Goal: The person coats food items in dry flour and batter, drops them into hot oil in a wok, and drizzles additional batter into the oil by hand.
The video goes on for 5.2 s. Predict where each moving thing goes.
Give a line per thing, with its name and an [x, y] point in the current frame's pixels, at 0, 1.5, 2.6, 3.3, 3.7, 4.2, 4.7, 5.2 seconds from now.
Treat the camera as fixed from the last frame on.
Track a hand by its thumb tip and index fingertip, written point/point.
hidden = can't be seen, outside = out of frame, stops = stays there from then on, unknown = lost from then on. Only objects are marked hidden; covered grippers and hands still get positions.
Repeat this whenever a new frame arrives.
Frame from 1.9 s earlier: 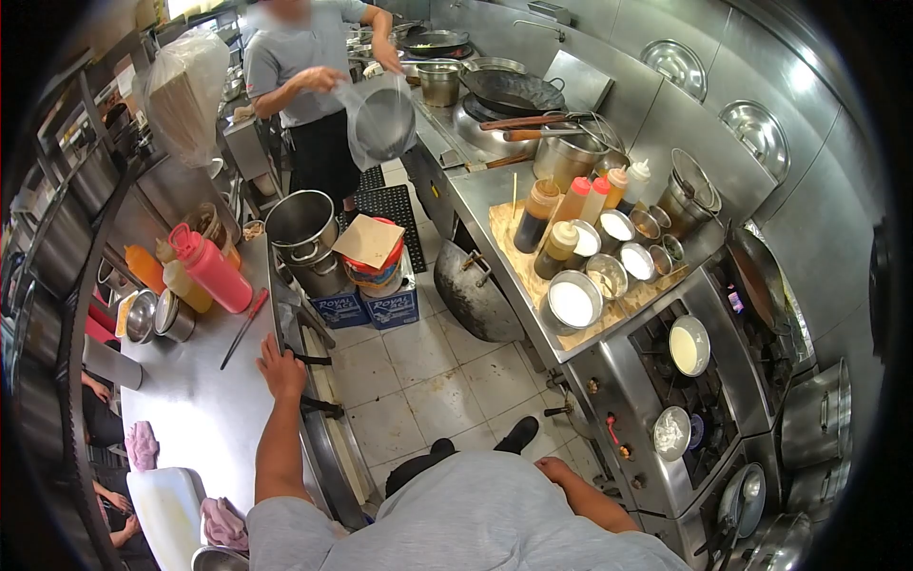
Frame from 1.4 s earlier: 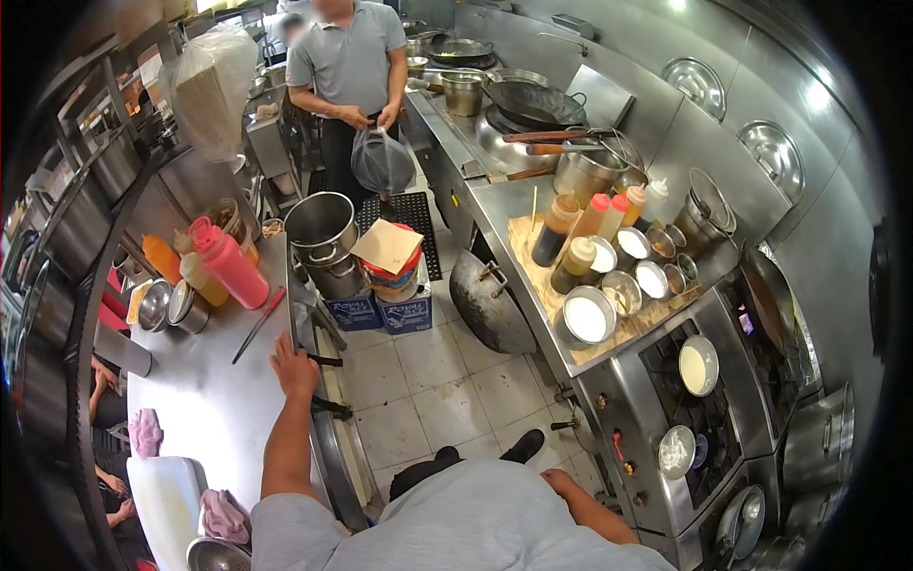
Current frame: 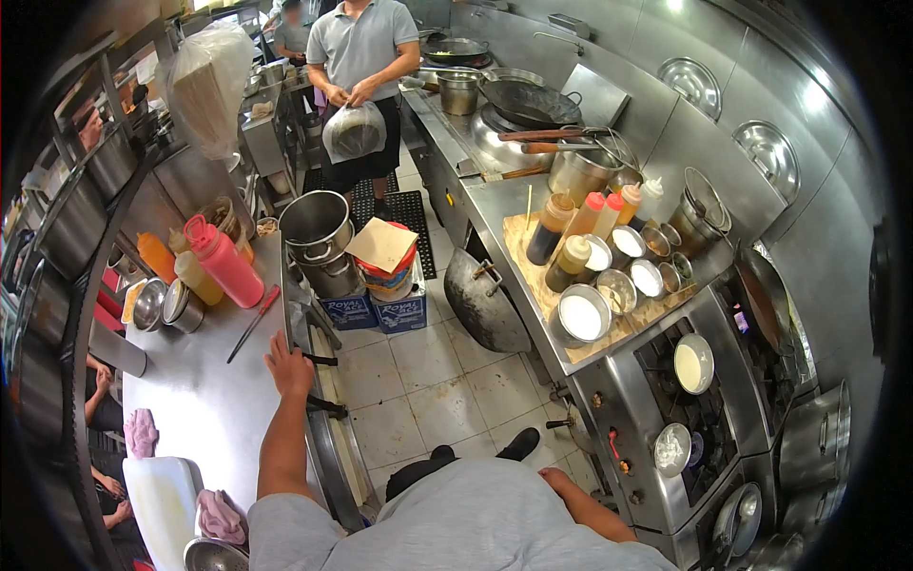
fine mesh skimmer with metal handle: [708, 201] [708, 201] [708, 201] [712, 198] [795, 225] [808, 310] [800, 321] [783, 317]
left hand: [305, 360]/[298, 354] [309, 359]/[294, 346] [339, 377]/[327, 361] [487, 406]/[484, 396] [478, 400]/[477, 394] [508, 393]/[503, 390] [492, 407]/[489, 403] [493, 408]/[489, 404]
right hand: [533, 478]/[535, 479] [525, 476]/[530, 479] [710, 320]/[696, 315] [723, 228]/[721, 231] [783, 308]/[788, 302] [797, 376]/[803, 373] [794, 385]/[800, 381] [784, 375]/[787, 372]

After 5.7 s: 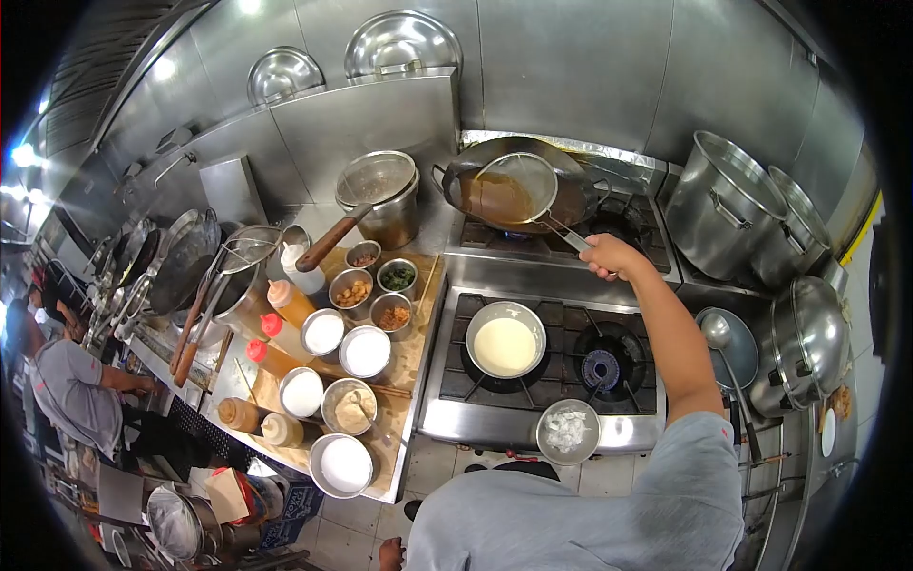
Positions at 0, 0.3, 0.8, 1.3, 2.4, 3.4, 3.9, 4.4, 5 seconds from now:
fine mesh skimmer with metal handle: [515, 188] [498, 188] [493, 185] [515, 161] [345, 115] [346, 161] [326, 187] [326, 235] [326, 235]
right hand: [584, 258]/[583, 254] [573, 255]/[575, 253] [575, 255]/[581, 253] [593, 245]/[589, 239] [460, 191]/[456, 169] [451, 212]/[441, 196] [401, 223]/[395, 220] [364, 236]/[355, 249] [379, 489]/[373, 490]

